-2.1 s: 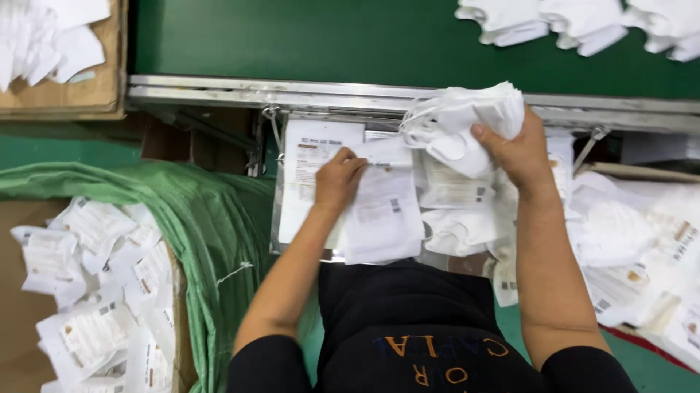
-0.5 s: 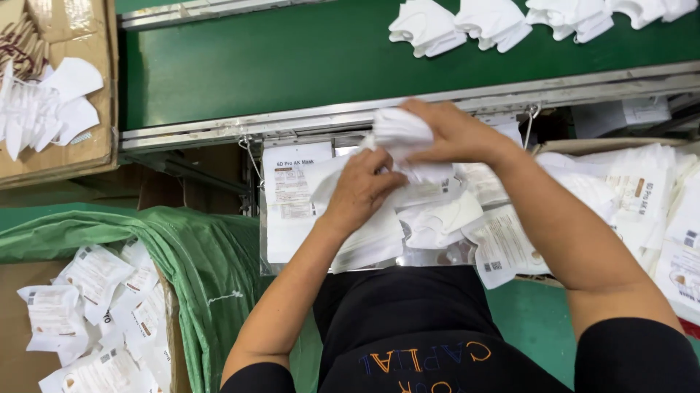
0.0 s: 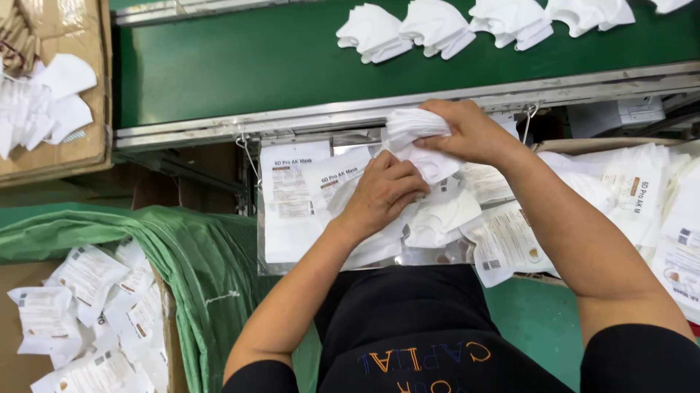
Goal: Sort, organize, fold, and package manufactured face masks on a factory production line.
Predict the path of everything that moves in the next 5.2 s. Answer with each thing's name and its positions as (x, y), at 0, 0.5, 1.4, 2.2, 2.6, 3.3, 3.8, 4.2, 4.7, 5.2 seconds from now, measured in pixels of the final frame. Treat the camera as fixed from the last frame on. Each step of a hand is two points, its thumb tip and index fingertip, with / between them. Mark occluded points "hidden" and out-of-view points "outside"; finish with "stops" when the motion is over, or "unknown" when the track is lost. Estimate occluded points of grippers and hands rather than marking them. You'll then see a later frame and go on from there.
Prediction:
stack of white folded masks: (419, 140) (410, 141) (394, 196) hidden hidden hidden hidden hidden hidden hidden
white printed mask pouch: (366, 196) (341, 180) (384, 233) (400, 210) (393, 196) (403, 157) stops
small bunch of white masks: (442, 218) (442, 218) (442, 218) (442, 218) (442, 218) (429, 212) (431, 228) (404, 226) (298, 56) hidden
few white folded masks: (580, 186) (580, 186) (580, 186) (580, 186) (580, 186) (554, 179) (544, 189) (407, 220) (297, 47) hidden
stack of white folded masks: (373, 33) (373, 33) (373, 33) (373, 33) (373, 33) (373, 33) (373, 33) (373, 33) (288, 50) (276, 45)
left hand: (420, 199)/(424, 189) (397, 193)/(409, 183) (404, 216)/(387, 192) (392, 179)/(388, 180) (376, 150)/(371, 159) (402, 205)/(389, 202) (420, 225)/(400, 215) (376, 213)/(390, 211) (285, 62)/(281, 49) (292, 77)/(274, 69)
right hand: (418, 147)/(413, 124) (413, 156)/(408, 123) (412, 224)/(404, 214) (406, 191)/(411, 177) (448, 228)/(458, 233) (556, 196)/(573, 195) (544, 203)/(545, 179) (420, 212)/(414, 197) (399, 61)/(417, 16) (328, 76)/(331, 43)

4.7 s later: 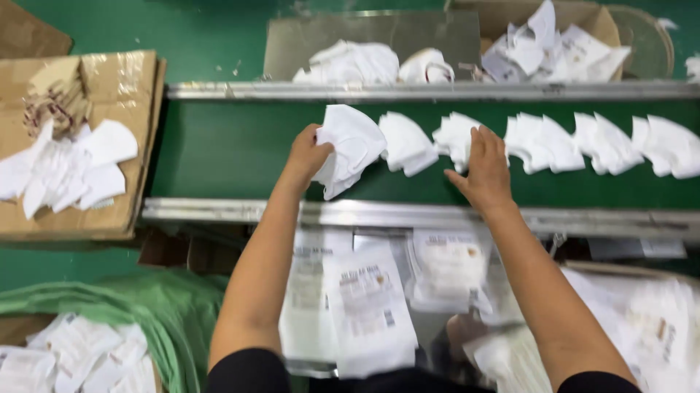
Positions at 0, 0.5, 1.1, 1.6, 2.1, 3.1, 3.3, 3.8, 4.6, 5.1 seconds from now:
stack of white folded masks: (352, 158) (340, 158) (341, 148) (356, 145) (404, 151) (419, 128) (363, 149) (362, 158) (370, 169) (454, 217)
white printed mask pouch: (366, 300) (366, 300) (366, 300) (366, 300) (366, 300) (366, 300) (366, 300) (366, 300) (366, 300) (331, 287)
left hand: (333, 146)/(331, 132) (333, 153)/(315, 141) (324, 136)/(324, 137) (337, 135)/(336, 131) (395, 158)/(384, 114) (283, 139)/(271, 128) (341, 172)/(314, 104) (358, 187)/(342, 124) (293, 171)/(276, 179) (311, 250)/(309, 240)
right hand: (449, 167)/(473, 133) (372, 164)/(381, 135) (361, 138)/(362, 114) (431, 160)/(441, 130) (419, 168)/(458, 105) (349, 141)/(363, 123) (341, 154)/(341, 129) (357, 173)/(362, 134) (375, 171)/(374, 154) (455, 230)/(464, 197)

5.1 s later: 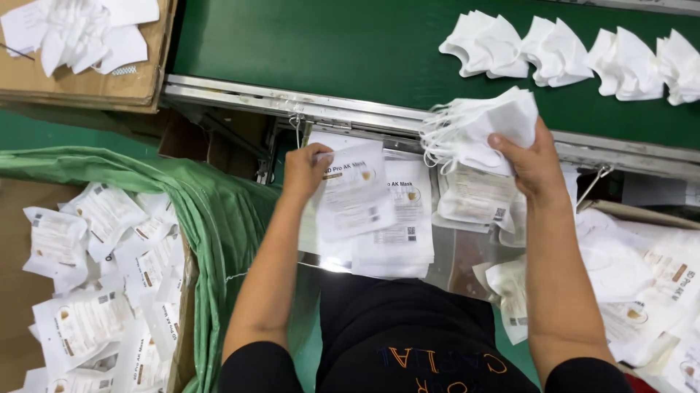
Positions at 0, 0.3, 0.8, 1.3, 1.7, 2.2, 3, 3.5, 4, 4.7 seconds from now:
stack of white folded masks: (487, 131) (403, 160) (421, 166) (464, 182) (431, 140) (436, 158) hidden hidden hidden hidden
white printed mask pouch: (353, 191) (385, 216) (379, 190) (387, 174) (394, 181) (404, 196) (446, 224) (430, 219) (547, 198) (543, 198)
stack of white folded masks: (483, 46) (483, 46) (483, 46) (483, 46) (483, 46) (483, 46) (483, 46) (483, 46) (483, 46) (337, 48)
left hand: (331, 159)/(329, 149) (384, 175)/(375, 164) (395, 208)/(395, 201) (416, 209)/(421, 197) (437, 201)/(438, 193) (432, 185)/(411, 130) (453, 198)/(446, 192) (434, 185)/(427, 181) (513, 173)/(504, 147) (322, 22)/(288, 12)
right hand: (490, 140)/(504, 105) (402, 172)/(395, 147) (415, 187)/(420, 158) (477, 188)/(454, 150) (434, 164)/(441, 129) (449, 187)/(439, 154) (459, 219)/(449, 211) (447, 211)/(449, 207) (596, 174)/(615, 164) (455, 60)/(456, 42)

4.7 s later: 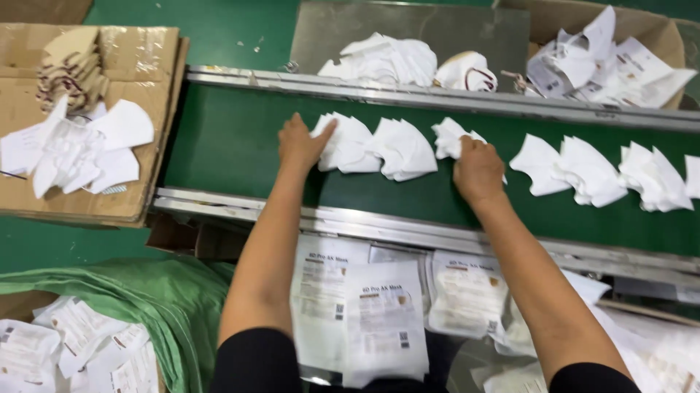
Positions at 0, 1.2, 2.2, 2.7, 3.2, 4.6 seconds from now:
stack of white folded masks: (346, 143) (452, 188) (405, 171) (418, 171) (406, 170) (441, 367)
white printed mask pouch: (385, 319) (385, 319) (385, 319) (385, 319) (385, 319) (395, 363)
left hand: (332, 121)/(300, 110) (438, 204)/(439, 146) (323, 154)/(310, 131) (377, 195)/(391, 191) (407, 186)/(408, 144) (410, 353)/(404, 337)
right hand: (460, 160)/(462, 143) (430, 198)/(459, 128) (401, 161)/(400, 145) (427, 148)/(450, 101) (397, 202)/(413, 159) (419, 326)/(420, 285)

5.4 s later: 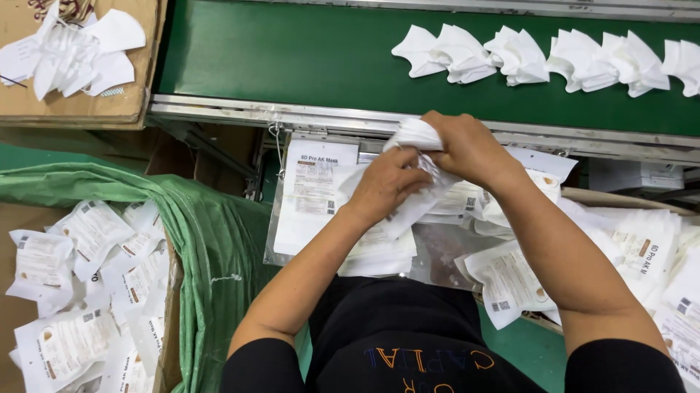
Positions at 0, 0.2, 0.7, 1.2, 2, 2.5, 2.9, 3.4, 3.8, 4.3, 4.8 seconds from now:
white printed mask pouch: (454, 199) (454, 199) (454, 199) (454, 199) (454, 199) (454, 199) (433, 183) (439, 187) hidden hidden hidden
white printed mask pouch: (530, 186) (530, 186) (530, 186) (530, 186) (530, 186) (530, 186) (530, 188) (487, 164) (206, 196) hidden hidden
stack of white folded masks: (418, 142) (417, 134) (443, 138) (443, 149) hidden hidden hidden hidden hidden hidden hidden
white printed mask pouch: (394, 196) (392, 204) (380, 185) (413, 194) (428, 206) (416, 212) (470, 172) (470, 167) (150, 212) hidden hidden
filled white printed mask pouch: (509, 278) (509, 278) (509, 278) (509, 278) (509, 278) (509, 278) (509, 278) (509, 278) (509, 278) (509, 278) (495, 263)
pile of filled mask pouches: hidden hidden hidden hidden hidden (526, 198) (506, 204) (479, 204) (183, 229) hidden hidden
left hand: (425, 189)/(427, 180) (429, 183)/(431, 176) (434, 197)/(442, 188) (421, 177)/(404, 146) (414, 177)/(412, 173) (408, 166)/(405, 168) (450, 167)/(419, 163) (447, 178)/(405, 158) (388, 226)/(371, 180) (425, 218)/(429, 196) (511, 246)/(508, 239)
right hand: (426, 156)/(419, 127) (422, 147)/(418, 122) (453, 167)/(441, 130) (459, 180)/(445, 155) (449, 186)/(443, 178) (446, 219)/(440, 213) (541, 191)/(545, 194) (473, 185)/(464, 161) (145, 289)/(137, 186) (564, 258)/(585, 244) (520, 262)/(514, 248)

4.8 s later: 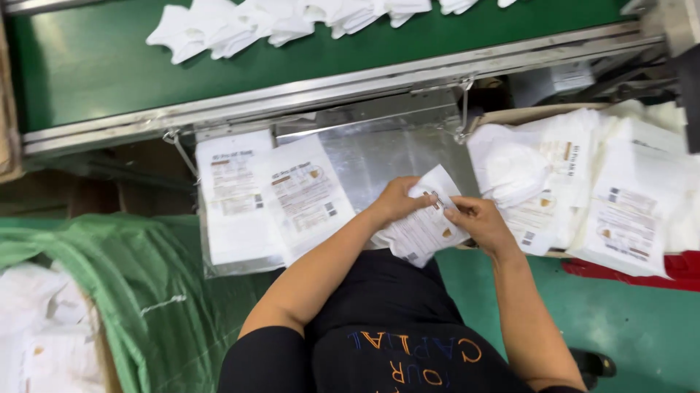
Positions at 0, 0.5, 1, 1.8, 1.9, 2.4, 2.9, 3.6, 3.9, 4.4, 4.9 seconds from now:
filled white printed mask pouch: (424, 221) (376, 208) (372, 189) (399, 171) (385, 158) (372, 166) (405, 168) stops
stack of white folded masks: (202, 29) (202, 29) (202, 29) (202, 29) (202, 29) (202, 29) (202, 29) (223, 42) (224, 20) (278, 31) (333, 79)
left hand: (435, 201)/(433, 194) (368, 185)/(362, 188) (349, 151)/(345, 160) (374, 135)/(372, 141) (373, 128)/(370, 134) (350, 128)/(348, 130) (262, 130)/(257, 123) (227, 52)/(206, 55) (227, 12)/(256, 45) (316, 96)/(295, 28) (271, 100)/(254, 82)
right hand: (447, 213)/(441, 201) (372, 195)/(373, 176) (408, 193)/(405, 183) (433, 170)/(436, 167) (412, 145)/(415, 130) (406, 161)/(408, 161) (353, 17)/(352, 12) (273, 75)/(256, 35) (259, 64)/(254, 7) (291, 82)/(278, 5) (358, 78)/(356, 61)

